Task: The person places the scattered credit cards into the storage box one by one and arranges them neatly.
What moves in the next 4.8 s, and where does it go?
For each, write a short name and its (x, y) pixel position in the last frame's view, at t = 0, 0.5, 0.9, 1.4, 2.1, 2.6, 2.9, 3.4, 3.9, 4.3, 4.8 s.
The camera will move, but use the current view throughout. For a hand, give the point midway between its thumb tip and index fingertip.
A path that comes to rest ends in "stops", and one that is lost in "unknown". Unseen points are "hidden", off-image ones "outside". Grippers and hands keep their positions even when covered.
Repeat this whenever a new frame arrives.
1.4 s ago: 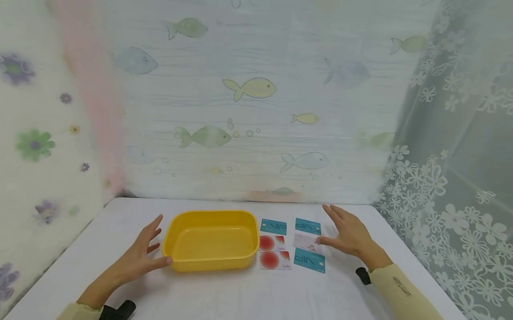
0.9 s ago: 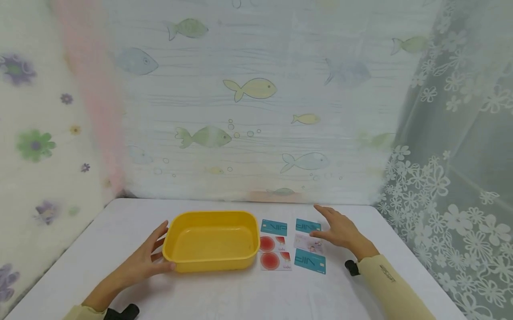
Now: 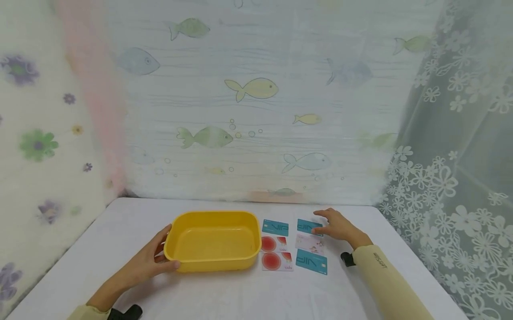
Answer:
teal VIP card: (309, 227) (309, 227) (309, 227) (310, 227) (310, 225) (309, 225) (309, 224) (308, 221) (299, 214) (288, 208) (273, 204)
left hand: (175, 242) (175, 241) (175, 241) (175, 240) (175, 240) (174, 240) (174, 239) (175, 238) (175, 231) (176, 225) (176, 225)
right hand: (310, 222) (311, 224) (307, 226) (307, 227) (306, 226) (305, 226) (304, 226) (303, 222) (293, 214) (282, 209) (267, 205)

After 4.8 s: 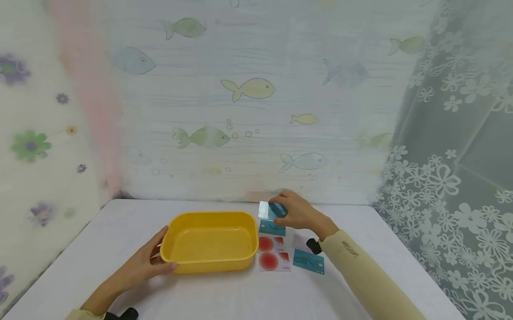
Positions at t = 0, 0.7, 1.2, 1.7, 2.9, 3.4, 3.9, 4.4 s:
teal VIP card: (273, 211) (247, 211) (231, 213) (215, 217) (200, 226) (197, 235) (195, 238) (197, 246)
left hand: (171, 243) (170, 243) (171, 243) (171, 243) (171, 243) (171, 244) (170, 245) (170, 253)
right hand: (268, 213) (242, 213) (228, 214) (213, 219) (197, 228) (195, 237) (193, 240) (195, 248)

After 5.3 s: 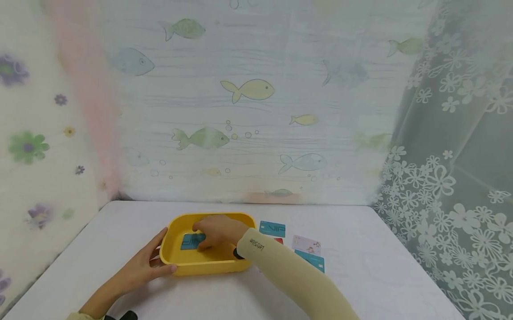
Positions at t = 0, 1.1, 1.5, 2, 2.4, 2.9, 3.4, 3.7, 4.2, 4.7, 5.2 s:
right hand: (193, 241) (211, 222) (224, 221) (250, 216) (262, 214) (269, 220) (268, 225) stops

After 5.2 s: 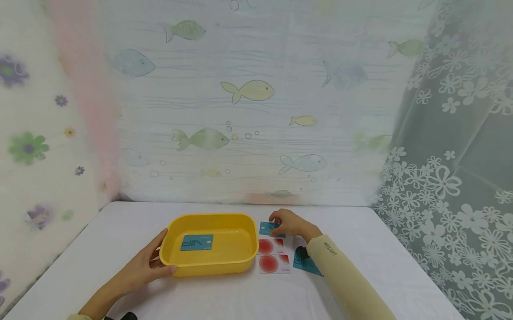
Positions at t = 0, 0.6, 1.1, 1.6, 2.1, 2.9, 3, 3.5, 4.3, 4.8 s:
teal VIP card: (273, 230) (274, 232) (276, 235) (279, 239) (281, 242) (286, 246) (287, 246) (290, 241) (283, 233) (270, 239)
left hand: (171, 246) (170, 253) (170, 260) (171, 274) (171, 284) (174, 301) stops
right hand: (267, 228) (269, 231) (270, 234) (274, 240) (277, 245) (281, 249) (282, 248) (285, 244) (278, 237) (265, 242)

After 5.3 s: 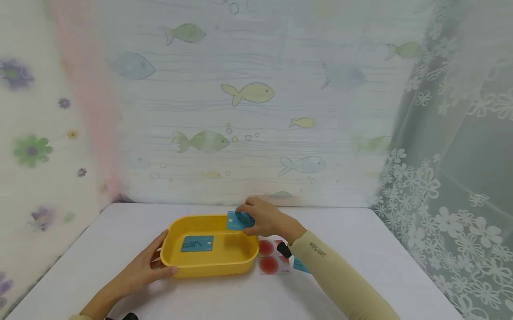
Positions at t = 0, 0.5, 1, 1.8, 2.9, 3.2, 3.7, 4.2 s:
teal VIP card: (241, 221) (233, 225) (230, 230) (229, 237) (229, 240) (231, 244) stops
right hand: (237, 223) (229, 226) (226, 231) (224, 238) (226, 241) (225, 241) (225, 238) (232, 234)

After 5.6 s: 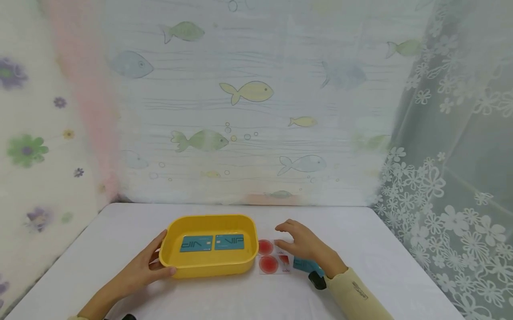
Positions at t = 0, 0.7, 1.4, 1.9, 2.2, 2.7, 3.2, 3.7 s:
right hand: (273, 236) (296, 242) (306, 250) stops

